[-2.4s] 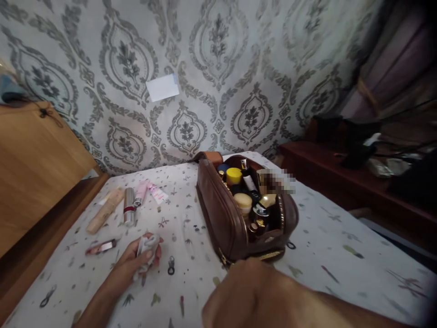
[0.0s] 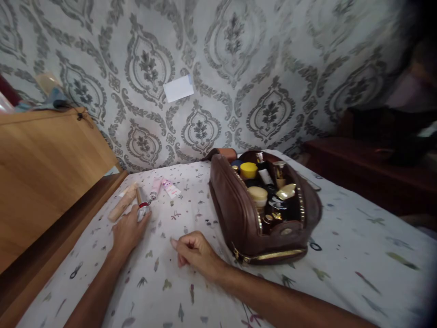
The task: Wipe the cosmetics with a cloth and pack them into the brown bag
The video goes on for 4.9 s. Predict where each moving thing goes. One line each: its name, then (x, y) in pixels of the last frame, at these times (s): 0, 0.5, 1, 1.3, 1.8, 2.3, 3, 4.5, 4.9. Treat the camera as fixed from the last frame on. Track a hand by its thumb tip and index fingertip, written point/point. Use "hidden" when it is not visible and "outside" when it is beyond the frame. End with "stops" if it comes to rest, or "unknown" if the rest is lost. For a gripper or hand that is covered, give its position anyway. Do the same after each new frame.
white cloth: (141, 214) (156, 231) (176, 255) (147, 215) hidden hidden (142, 223) (154, 224) (156, 233)
silver bottle with red band: (142, 199) (155, 206) (171, 216) (173, 219) (169, 235) (170, 232) (168, 229) (174, 222) (171, 226)
right hand: (169, 240)/(180, 265) (172, 241)/(180, 254) (179, 229)/(177, 218) (177, 225)/(177, 218) (169, 249)/(169, 225) (172, 244)/(171, 224) (171, 239)/(170, 230) (179, 245)/(179, 223) (175, 252)/(173, 225)

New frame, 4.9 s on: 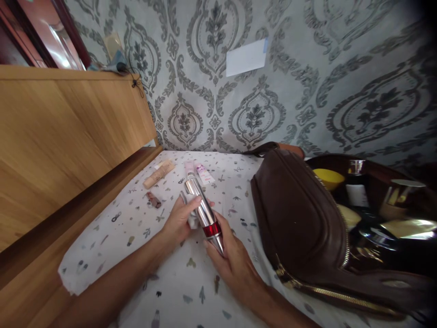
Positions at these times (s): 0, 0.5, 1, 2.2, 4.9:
white cloth: (191, 214) (180, 210) (190, 216) (199, 223) (238, 227)
silver bottle with red band: (204, 212) (192, 211) (199, 205) (206, 202) (375, 169)
left hand: (202, 194)/(201, 194) (185, 183)/(190, 184) (206, 203)/(208, 198) (215, 209)/(217, 207) (266, 239)/(248, 219)
right hand: (209, 240)/(209, 212) (196, 239)/(206, 234) (200, 234)/(202, 234) (204, 234)/(212, 224) (378, 193)/(356, 175)

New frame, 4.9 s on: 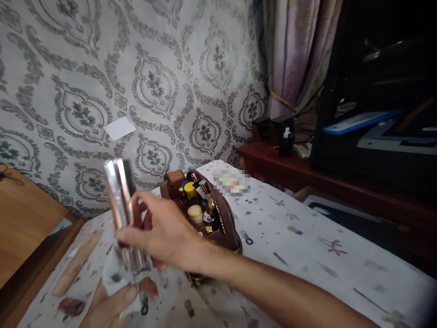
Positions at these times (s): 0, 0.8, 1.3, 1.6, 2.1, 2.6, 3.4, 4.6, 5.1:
white cloth: (119, 281) (173, 256) (173, 259) (172, 259) (172, 260) (172, 260) stops
silver bottle with red band: (127, 217) (181, 159) (178, 166) (174, 171) (174, 175) (169, 181) (175, 202) hidden hidden
left hand: (133, 277)/(140, 261) (175, 247)/(188, 222) (178, 251)/(186, 223) (176, 250)/(185, 223) (177, 249)/(185, 224) (175, 254)/(181, 224) (171, 256)/(182, 225) (172, 257)/(180, 229) (175, 258)/(179, 228)
right hand: (116, 236)/(128, 220) (173, 170)/(186, 153) (169, 174)/(178, 167) (168, 181)/(176, 178) (173, 186)/(174, 175) (171, 200)/(161, 184) (178, 215)/(172, 211) (181, 219)/(177, 217) (187, 226)/(185, 225)

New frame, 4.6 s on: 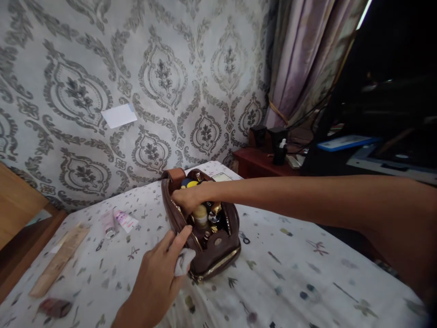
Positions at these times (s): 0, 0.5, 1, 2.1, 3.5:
white cloth: (184, 261) (183, 262) (183, 262) (144, 256) hidden
left hand: (180, 256)/(190, 228) (182, 257)/(189, 227) (178, 258)/(188, 228) (155, 249)/(153, 252) (59, 293)/(53, 290)
right hand: (185, 217)/(181, 215) (192, 225)/(192, 224) (193, 219)/(195, 219) (193, 323)/(225, 321) outside

